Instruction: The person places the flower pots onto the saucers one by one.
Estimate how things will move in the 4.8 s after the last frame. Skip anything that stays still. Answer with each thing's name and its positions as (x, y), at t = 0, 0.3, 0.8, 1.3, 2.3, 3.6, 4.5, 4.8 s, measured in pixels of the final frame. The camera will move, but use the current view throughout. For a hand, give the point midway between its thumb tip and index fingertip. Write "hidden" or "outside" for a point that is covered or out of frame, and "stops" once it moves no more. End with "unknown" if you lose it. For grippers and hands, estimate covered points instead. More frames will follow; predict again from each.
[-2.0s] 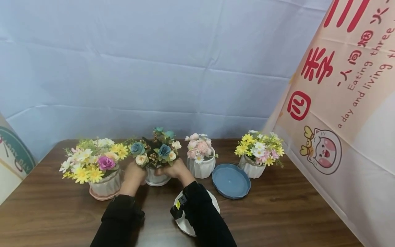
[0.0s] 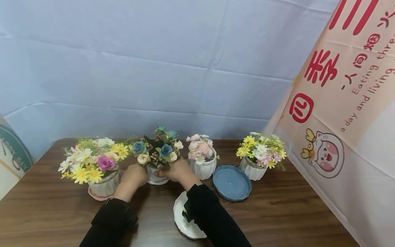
left hand: (149, 174) (150, 180) (153, 185) (165, 195) (185, 200) (185, 206) (183, 202) (182, 202)
right hand: (165, 166) (174, 175) (175, 181) (179, 181) (199, 184) (219, 164) (211, 155) (210, 156)

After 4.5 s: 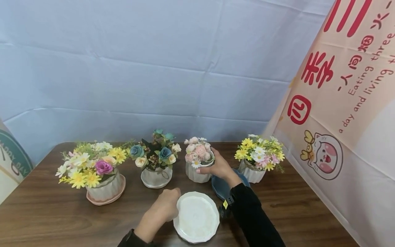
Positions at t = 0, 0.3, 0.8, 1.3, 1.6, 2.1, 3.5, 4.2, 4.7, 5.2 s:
white pot of pale pink flowers: (199, 161) (199, 161) (199, 161) (201, 158) (201, 160) (202, 167) (195, 201) (192, 206) (193, 205) (192, 196)
right hand: (210, 158) (209, 159) (209, 159) (211, 155) (211, 158) (212, 165) (208, 196) (205, 204) (204, 204) (202, 195)

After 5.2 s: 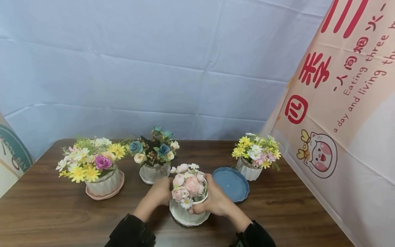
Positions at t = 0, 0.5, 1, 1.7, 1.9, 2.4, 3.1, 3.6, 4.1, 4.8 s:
white pot of pale pink flowers: (189, 192) (189, 181) (191, 171) (192, 165) (192, 164) (192, 161) stops
large white saucer: (191, 206) (190, 197) (193, 186) (194, 180) (194, 178) (195, 176) (195, 173) stops
right hand: (200, 191) (200, 180) (201, 170) (201, 163) (201, 162) (201, 160) (203, 158) (203, 157) (203, 159) (212, 167)

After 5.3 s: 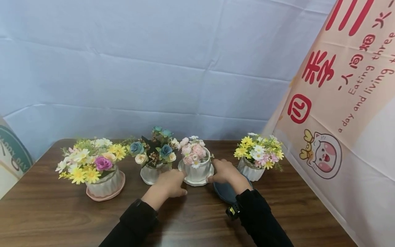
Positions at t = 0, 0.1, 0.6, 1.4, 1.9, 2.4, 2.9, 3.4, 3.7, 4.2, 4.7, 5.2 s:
left hand: (190, 186) (192, 188) (210, 196) (221, 196) (221, 192) (219, 186) stops
right hand: (214, 171) (215, 172) (227, 176) (249, 180) (263, 178) (261, 165) (256, 160) (256, 160) (257, 159) (261, 155) (257, 159) (252, 164)

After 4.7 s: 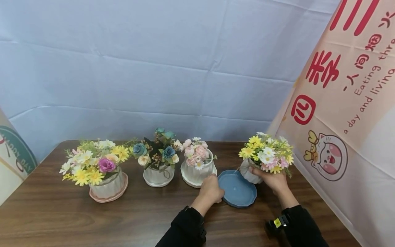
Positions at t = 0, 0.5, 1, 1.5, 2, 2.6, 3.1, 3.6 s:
white pot of yellow, white and pink daisies: (262, 158) (256, 164) (251, 167) (244, 171) (244, 172) (247, 171) (256, 170) (257, 170)
blue saucer: (237, 189) (237, 188) (237, 189) (237, 190) (238, 190) (240, 190) (248, 188) (249, 189)
left hand: (224, 187) (223, 187) (223, 186) (224, 187) (224, 187) (227, 187) (235, 185) (236, 186)
right hand: (260, 160) (255, 165) (248, 171) (243, 175) (242, 177) (244, 177) (252, 177) (254, 177)

